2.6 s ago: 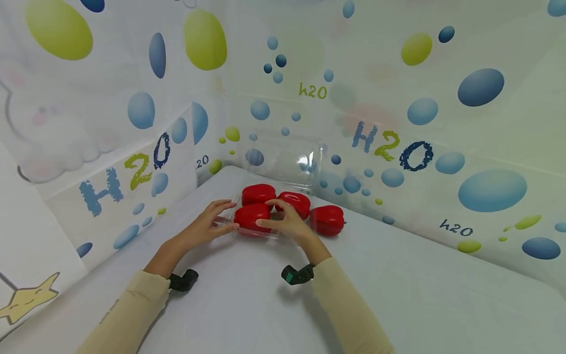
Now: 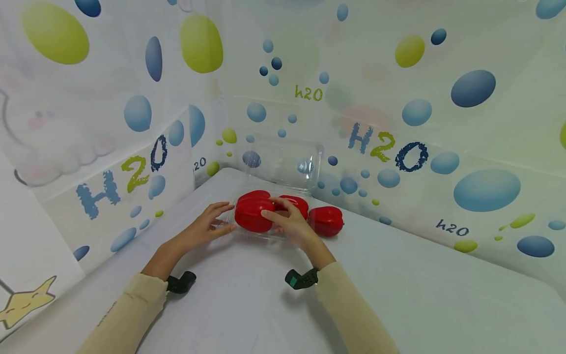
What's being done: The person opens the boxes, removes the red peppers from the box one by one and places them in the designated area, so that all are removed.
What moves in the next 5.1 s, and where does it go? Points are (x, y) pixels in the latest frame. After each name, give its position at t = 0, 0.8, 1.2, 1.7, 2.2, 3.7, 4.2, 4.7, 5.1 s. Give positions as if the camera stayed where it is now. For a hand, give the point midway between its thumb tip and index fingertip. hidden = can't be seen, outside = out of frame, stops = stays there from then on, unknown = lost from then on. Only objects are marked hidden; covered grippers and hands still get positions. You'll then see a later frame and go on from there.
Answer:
red bell pepper: (255, 214) (267, 216) (279, 220) (287, 225) (293, 227) (309, 238) (315, 243) (324, 245) (331, 247)
right hand: (260, 206) (273, 208) (284, 213) (293, 219) (299, 220) (315, 226) (320, 232) (328, 233) (335, 235)

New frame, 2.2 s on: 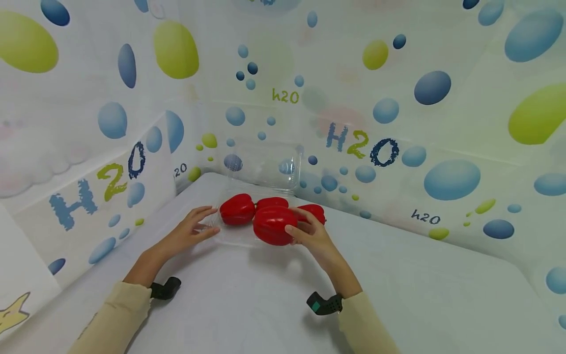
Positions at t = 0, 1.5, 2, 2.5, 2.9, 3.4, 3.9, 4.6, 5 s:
red bell pepper: (275, 225) (292, 235) (297, 240) (306, 241) (314, 242) (316, 247) (316, 244) stops
right hand: (281, 219) (297, 223) (302, 229) (310, 230) (317, 231) (318, 236) stops

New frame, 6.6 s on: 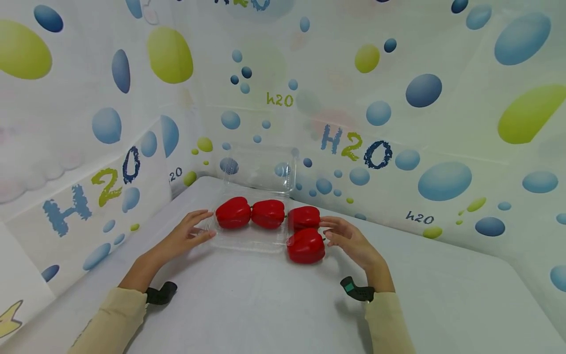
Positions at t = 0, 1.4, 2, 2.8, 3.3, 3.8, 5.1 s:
right hand: (316, 227) (297, 234) (287, 230) (269, 229) (269, 219) (269, 216) (266, 215)

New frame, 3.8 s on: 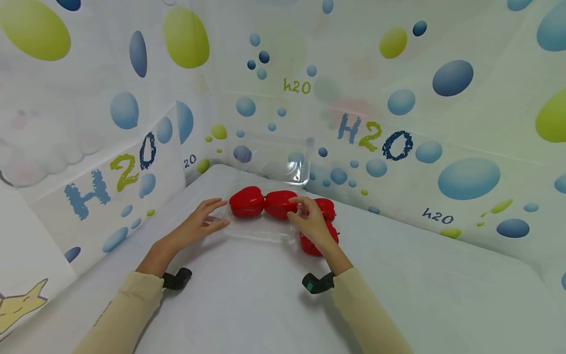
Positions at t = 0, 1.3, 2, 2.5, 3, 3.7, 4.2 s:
right hand: (283, 208) (280, 207) (277, 209) (275, 211) (272, 212) (275, 209) (279, 210)

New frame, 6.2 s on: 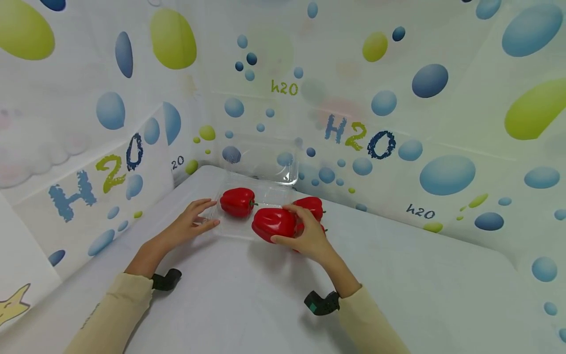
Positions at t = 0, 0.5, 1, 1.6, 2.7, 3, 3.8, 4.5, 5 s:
red bell pepper: (274, 225) (272, 230) (269, 240) (265, 249) (266, 257) stops
right hand: (273, 222) (270, 229) (268, 238) (263, 247) (263, 255) (263, 254) (265, 254) stops

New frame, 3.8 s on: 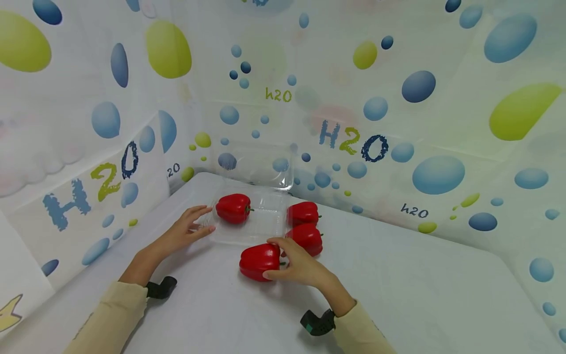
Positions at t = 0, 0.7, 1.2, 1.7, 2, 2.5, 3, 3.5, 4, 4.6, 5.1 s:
right hand: (261, 259) (262, 257) (264, 256) (266, 251) (266, 245) (265, 237) (262, 234) (262, 227) (263, 219) (260, 216) (260, 210)

